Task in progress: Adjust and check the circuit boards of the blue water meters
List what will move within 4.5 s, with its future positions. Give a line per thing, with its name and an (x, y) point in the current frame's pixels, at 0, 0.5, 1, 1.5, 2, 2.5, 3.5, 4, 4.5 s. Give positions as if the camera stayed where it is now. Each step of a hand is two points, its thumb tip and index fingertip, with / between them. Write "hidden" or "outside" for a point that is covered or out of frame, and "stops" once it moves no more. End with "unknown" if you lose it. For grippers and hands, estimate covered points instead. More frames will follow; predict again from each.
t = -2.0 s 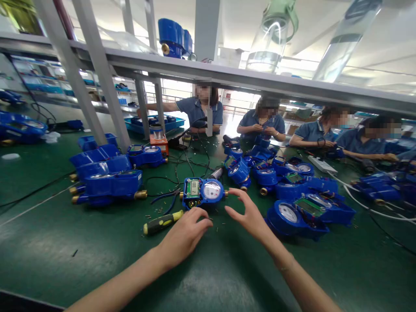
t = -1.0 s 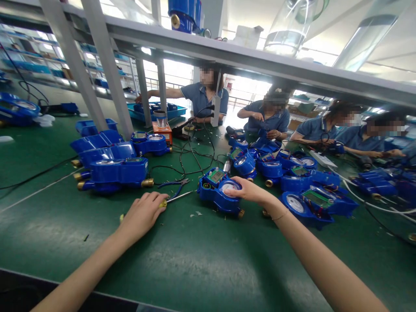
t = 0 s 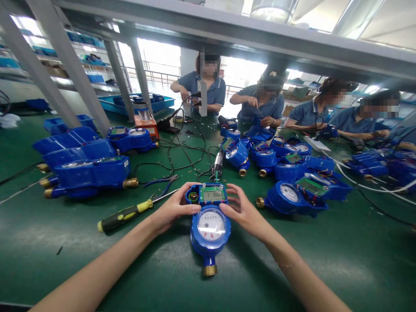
blue water meter with open circuit board: (210, 220) (210, 220) (211, 226) (211, 226) (213, 226) (213, 228) (213, 229) (214, 229) (204, 229)
left hand: (204, 206)/(205, 186) (206, 207)/(205, 187) (204, 229)/(205, 194) (205, 228)/(206, 195) (208, 224)/(206, 195) (207, 220)/(207, 197) (207, 220)/(206, 197) (207, 219)/(206, 197) (197, 215)/(203, 194)
right hand: (219, 205)/(224, 186) (213, 208)/(213, 187) (217, 217)/(216, 191) (219, 216)/(216, 192) (219, 219)/(217, 192) (219, 215)/(216, 194) (223, 226)/(216, 193) (222, 224)/(215, 193) (217, 233)/(215, 193)

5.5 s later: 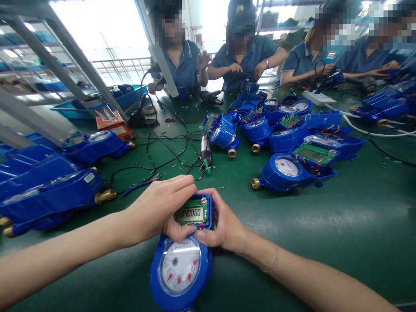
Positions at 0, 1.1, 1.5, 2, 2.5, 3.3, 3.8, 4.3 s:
blue water meter with open circuit board: (184, 247) (188, 237) (187, 241) (183, 252) (189, 246) (184, 267) (186, 267) (188, 259)
left hand: (195, 225)/(192, 204) (188, 236)/(201, 205) (189, 234)/(204, 207) (188, 218)/(191, 195) (183, 230)/(178, 199) (182, 255)/(161, 224) (182, 254)/(162, 221) (186, 243)/(163, 222)
right hand: (193, 244)/(196, 197) (196, 243)/(197, 199) (196, 243)/(197, 197) (195, 236)/(194, 197) (195, 235)/(190, 201) (198, 259)/(188, 212) (196, 259)/(191, 213) (205, 236)/(192, 203)

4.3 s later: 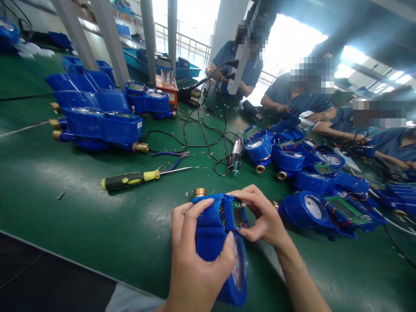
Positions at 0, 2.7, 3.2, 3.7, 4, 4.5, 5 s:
blue water meter with open circuit board: (220, 243) hidden (192, 243) (196, 245) (198, 225) (198, 218) (221, 218)
yellow and black screwdriver: (143, 178) hidden (77, 238) (109, 186) (151, 185) (154, 187) (154, 187)

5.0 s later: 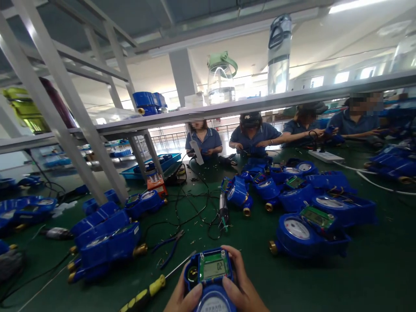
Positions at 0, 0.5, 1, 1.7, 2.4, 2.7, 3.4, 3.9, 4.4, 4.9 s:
blue water meter with open circuit board: (211, 289) (217, 258) (217, 259) (216, 262) (216, 261) (216, 260) (217, 276) stops
left hand: (197, 273)/(202, 254) (205, 245)/(216, 235) (204, 243)/(215, 235) (204, 242)/(215, 231) (205, 242)/(216, 233) (204, 242)/(216, 233) (211, 265)/(207, 237) (208, 267)/(209, 238) (208, 261)/(209, 237) (205, 258)/(208, 237)
right hand: (225, 276)/(221, 248) (230, 245)/(226, 228) (229, 243)/(225, 227) (228, 244)/(226, 228) (229, 244)/(226, 227) (228, 244)/(225, 226) (216, 265)/(214, 233) (216, 272)/(214, 234) (214, 270)/(214, 232) (214, 287)/(214, 233)

